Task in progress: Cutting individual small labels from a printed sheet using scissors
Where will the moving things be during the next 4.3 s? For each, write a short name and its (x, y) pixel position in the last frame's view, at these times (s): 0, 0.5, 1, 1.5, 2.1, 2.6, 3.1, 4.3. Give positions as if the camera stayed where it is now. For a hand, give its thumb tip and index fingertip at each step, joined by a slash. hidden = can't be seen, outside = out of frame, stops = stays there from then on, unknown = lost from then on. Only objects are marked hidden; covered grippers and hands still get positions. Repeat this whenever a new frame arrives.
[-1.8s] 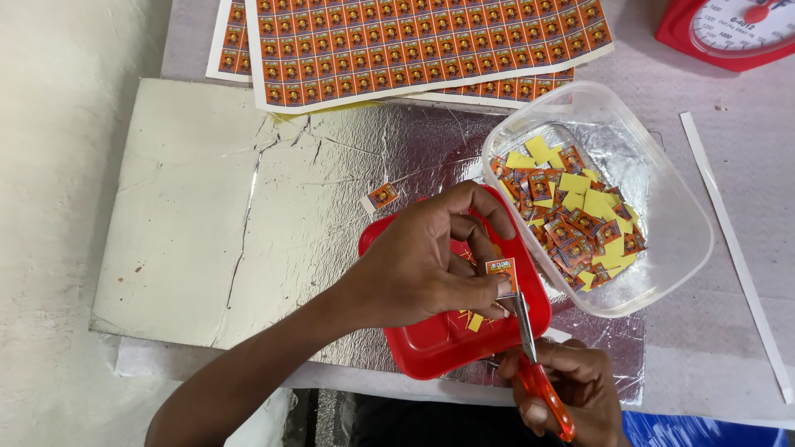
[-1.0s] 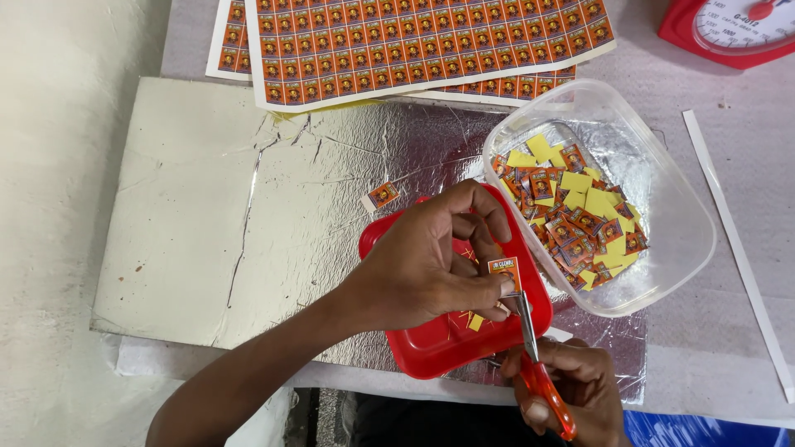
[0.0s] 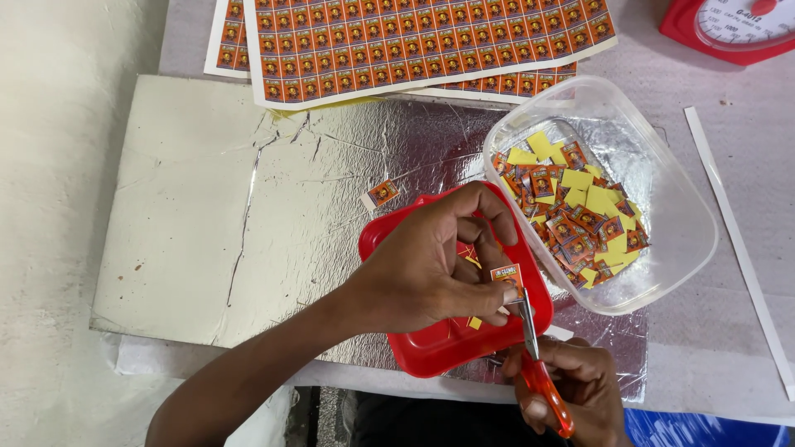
small orange label: (507, 283) (512, 292) (511, 292) (516, 298) (519, 305) (510, 257) (517, 279) (519, 283)
left hand: (518, 300)/(510, 249) (521, 310)/(514, 256) (521, 308)/(514, 255) (522, 314)/(519, 260) (528, 321)/(528, 267) (520, 274)/(513, 250) (522, 289)/(495, 269) (526, 293)/(499, 273)
right hand: (525, 399)/(504, 376) (530, 404)/(508, 375) (526, 399)/(506, 377) (525, 399)/(509, 376) (526, 397)/(508, 374) (544, 398)/(516, 367) (538, 402)/(509, 369) (530, 398)/(509, 374)

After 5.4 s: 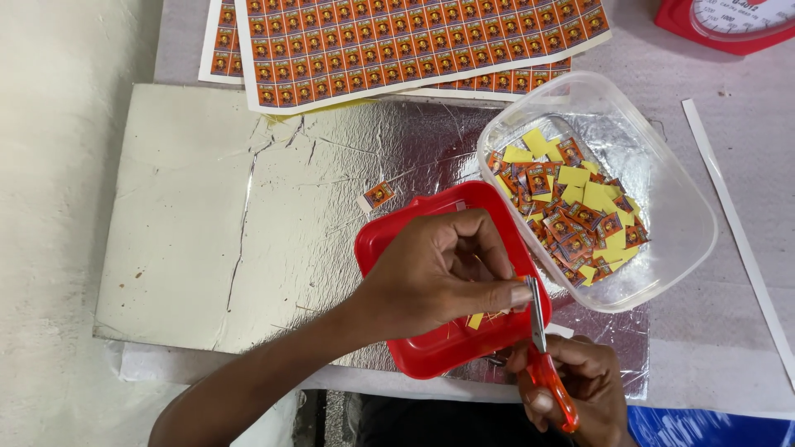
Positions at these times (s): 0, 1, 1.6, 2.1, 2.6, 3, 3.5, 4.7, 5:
small orange label: (519, 291) (510, 261) (512, 269) (514, 271) (518, 281) (519, 282) (525, 291) (510, 266) (517, 279)
left hand: (528, 301)/(498, 283) (517, 271)/(507, 247) (519, 281)/(501, 259) (517, 284)/(500, 259) (523, 294)/(508, 268) (525, 294)/(509, 269) (530, 303)/(514, 278) (521, 275)/(498, 257) (526, 287)/(496, 273)
right hand: (527, 393)/(511, 371) (539, 402)/(512, 369) (529, 397)/(508, 369) (525, 396)/(508, 368) (531, 396)/(510, 370) (527, 394)/(509, 372) (532, 395)/(512, 367) (542, 396)/(516, 365) (541, 402)/(512, 368)

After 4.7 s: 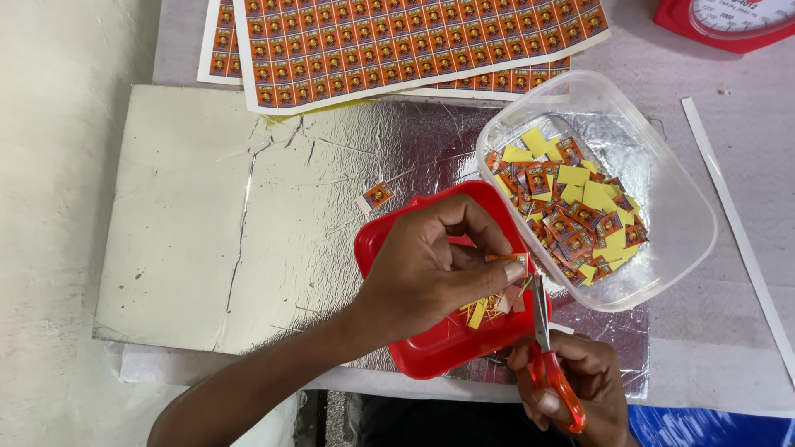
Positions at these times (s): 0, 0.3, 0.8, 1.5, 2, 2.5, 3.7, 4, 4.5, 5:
small orange label: (508, 266) (516, 279) (518, 281) (518, 284) (522, 289) (514, 279) (477, 268) (568, 201) (581, 216) (581, 216)
left hand: (519, 274)/(496, 257) (525, 287)/(495, 273) (524, 288)/(495, 274) (525, 294)/(496, 277) (526, 298)/(499, 279) (523, 291)/(495, 274) (494, 287)/(464, 271) (593, 203)/(589, 194) (555, 139)/(530, 131) (351, 181)/(330, 249)
right hand: (541, 395)/(515, 365) (540, 401)/(512, 367) (531, 395)/(508, 366) (529, 395)/(510, 371) (529, 396)/(512, 369) (530, 398)/(512, 376) (533, 405)/(510, 376) (536, 412)/(512, 383) (538, 412)/(511, 382) (535, 409)/(512, 376)

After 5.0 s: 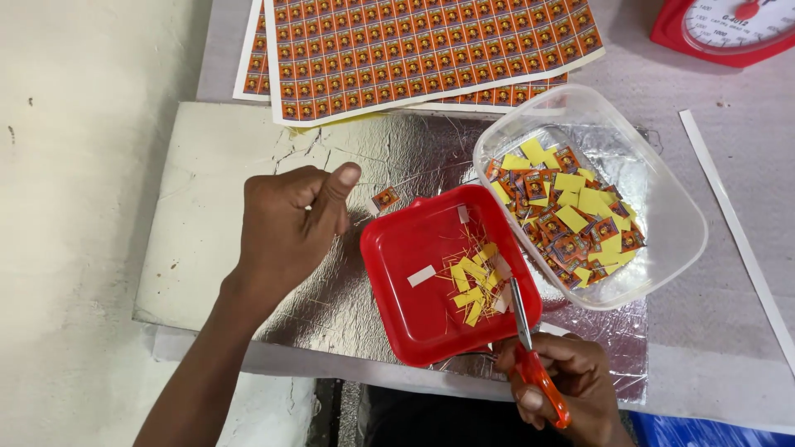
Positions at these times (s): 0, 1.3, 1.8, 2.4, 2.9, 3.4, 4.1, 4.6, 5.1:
small orange label: (385, 199) (466, 195) (507, 259) (506, 265) (507, 265) (508, 274) (511, 280) (512, 283) (513, 286)
left hand: (352, 174)/(334, 235) (472, 204)/(476, 187) (509, 263)/(482, 255) (508, 270)/(484, 261) (507, 271)/(483, 261) (506, 281)/(488, 266) (508, 287)/(494, 273) (510, 291)/(493, 276) (512, 294)/(494, 278)

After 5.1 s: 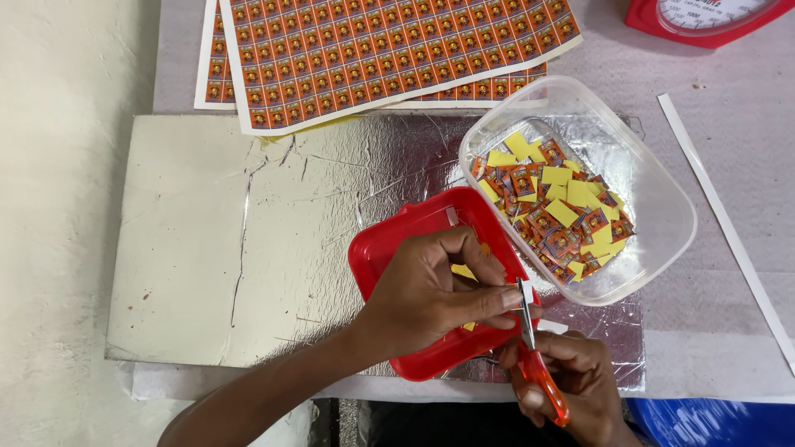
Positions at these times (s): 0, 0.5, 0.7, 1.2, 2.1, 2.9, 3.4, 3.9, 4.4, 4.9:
small orange label: (511, 294) (487, 255) (492, 251) (498, 269) (499, 274) (506, 284) (506, 284) (511, 292) stops
left hand: (511, 304)/(490, 288) (497, 262)/(498, 245) (493, 262)/(489, 239) (501, 279)/(489, 256) (504, 280)/(487, 264) (511, 295)/(490, 274) (511, 293)/(491, 274) (517, 302)/(498, 283) (516, 302)/(497, 283) (521, 308)/(517, 275)

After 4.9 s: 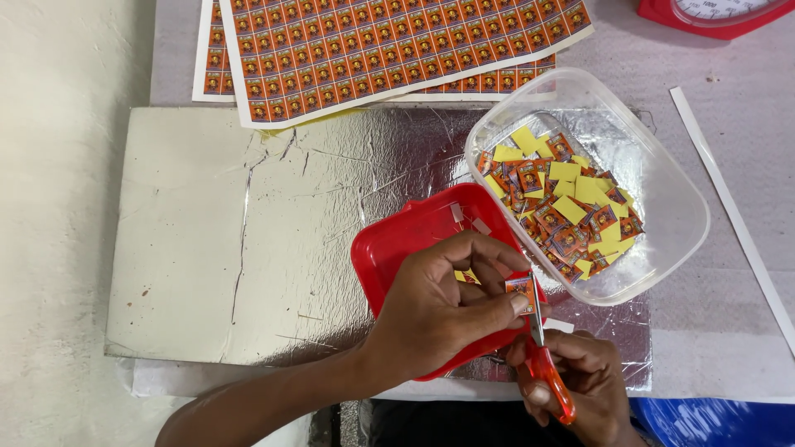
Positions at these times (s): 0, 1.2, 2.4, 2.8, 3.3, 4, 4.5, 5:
small orange label: (520, 296) (498, 262) (507, 278) (507, 278) (518, 289) (522, 296) (524, 300) (505, 267)
left hand: (529, 307)/(525, 273) (501, 263)/(484, 243) (512, 278)/(481, 271) (510, 279)/(480, 272) (517, 294)/(488, 276) (522, 300)/(492, 280) (528, 306)/(498, 282) (505, 270)/(509, 255)

